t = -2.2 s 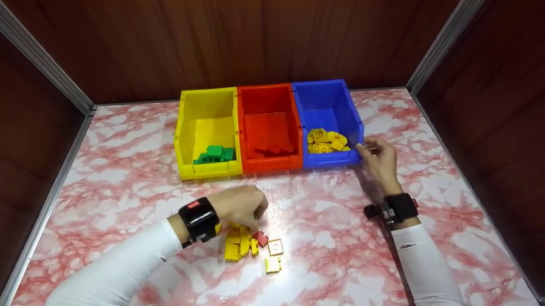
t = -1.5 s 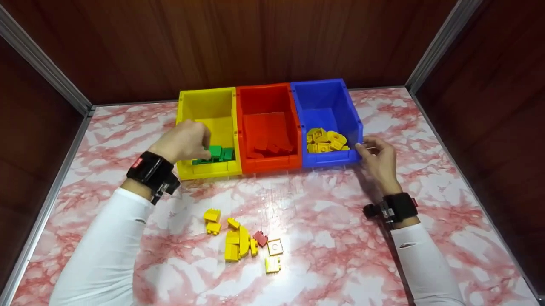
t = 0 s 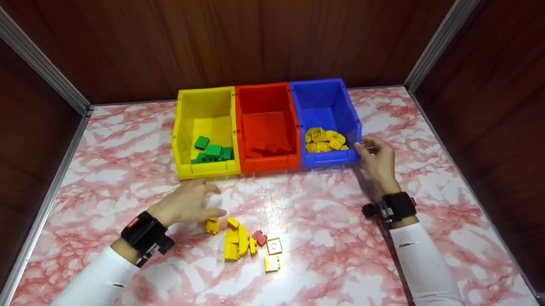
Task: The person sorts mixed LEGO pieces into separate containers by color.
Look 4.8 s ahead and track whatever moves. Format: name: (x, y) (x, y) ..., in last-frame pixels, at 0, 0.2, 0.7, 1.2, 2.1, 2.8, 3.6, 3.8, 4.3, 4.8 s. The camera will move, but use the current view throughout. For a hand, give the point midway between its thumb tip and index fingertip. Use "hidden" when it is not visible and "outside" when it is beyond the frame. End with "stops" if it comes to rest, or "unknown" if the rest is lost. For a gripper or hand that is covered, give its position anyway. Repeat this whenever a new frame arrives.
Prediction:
yellow LEGO brick: hidden (213, 213) (216, 202) (266, 185) (327, 138) hidden hidden hidden hidden hidden
yellow LEGO brick: (212, 227) (212, 227) (212, 227) (212, 227) (212, 227) (212, 227) (212, 227) (212, 227) (212, 225) (228, 193)
left hand: (228, 201) (225, 212) (225, 204) (278, 186) (338, 141) (334, 145) (246, 196) (230, 212) (222, 228) (241, 197)

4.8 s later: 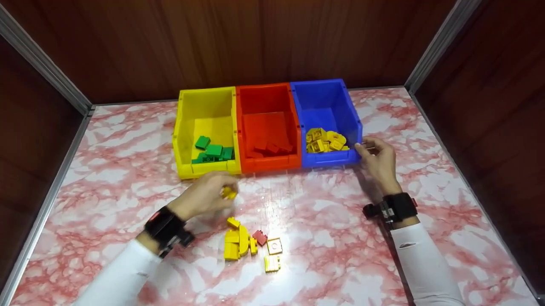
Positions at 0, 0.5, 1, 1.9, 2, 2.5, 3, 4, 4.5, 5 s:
yellow LEGO brick: (228, 193) (298, 163) (334, 141) hidden hidden hidden hidden hidden hidden hidden
yellow LEGO brick: (233, 222) (233, 222) (233, 222) (233, 222) (233, 222) (235, 222) (236, 221) (296, 170) (330, 141) hidden
left hand: (241, 197) (307, 167) (342, 145) (331, 148) (318, 158) (251, 205) (243, 223) (303, 171) (335, 142) (337, 135)

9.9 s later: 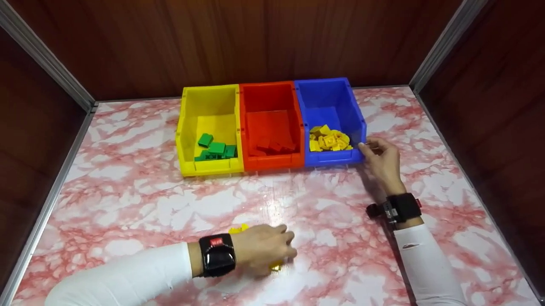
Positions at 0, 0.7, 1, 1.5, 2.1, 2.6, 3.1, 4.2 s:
square yellow LEGO brick: (276, 266) (300, 242) (317, 213) (335, 157) hidden hidden hidden hidden
left hand: (285, 259) (304, 244) (324, 214) (341, 159) (338, 132) (297, 119) (198, 131) (184, 147)
right hand: (364, 139) (364, 138) (364, 139) (365, 139) (364, 139) (365, 139) (364, 139) (309, 168)

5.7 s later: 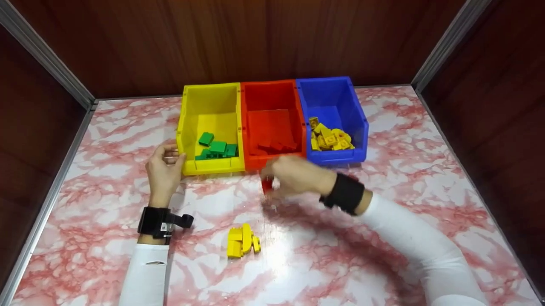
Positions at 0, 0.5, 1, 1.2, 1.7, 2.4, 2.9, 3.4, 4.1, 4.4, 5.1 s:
red LEGO brick: (267, 184) (265, 141) hidden hidden hidden hidden hidden hidden hidden hidden hidden
small yellow LEGO brick: (256, 244) (256, 244) (256, 244) (256, 244) (256, 244) (275, 215) (336, 140) (344, 136) hidden hidden hidden
right hand: (269, 189) (266, 145) (263, 145) (256, 165) (262, 240) (279, 218) (332, 143) (346, 136) (269, 215) (253, 238) (255, 235)

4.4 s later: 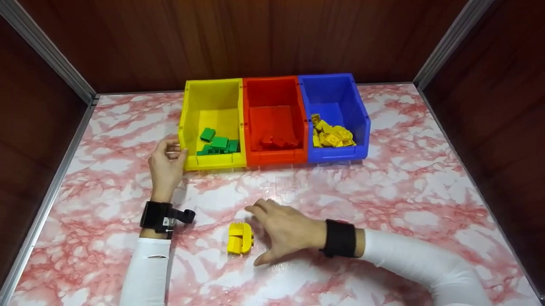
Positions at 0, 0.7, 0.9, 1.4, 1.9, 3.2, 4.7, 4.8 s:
long curved yellow LEGO piece: (247, 238) (258, 230) (270, 214) (316, 153) (328, 123) (337, 119) stops
yellow LEGO brick: (236, 229) (236, 229) (236, 229) (236, 229) (236, 229) (236, 229) (289, 170) (300, 156)
right hand: (254, 233) (256, 230) (270, 213) (314, 154) (329, 122) (250, 211) (288, 174) (296, 161)

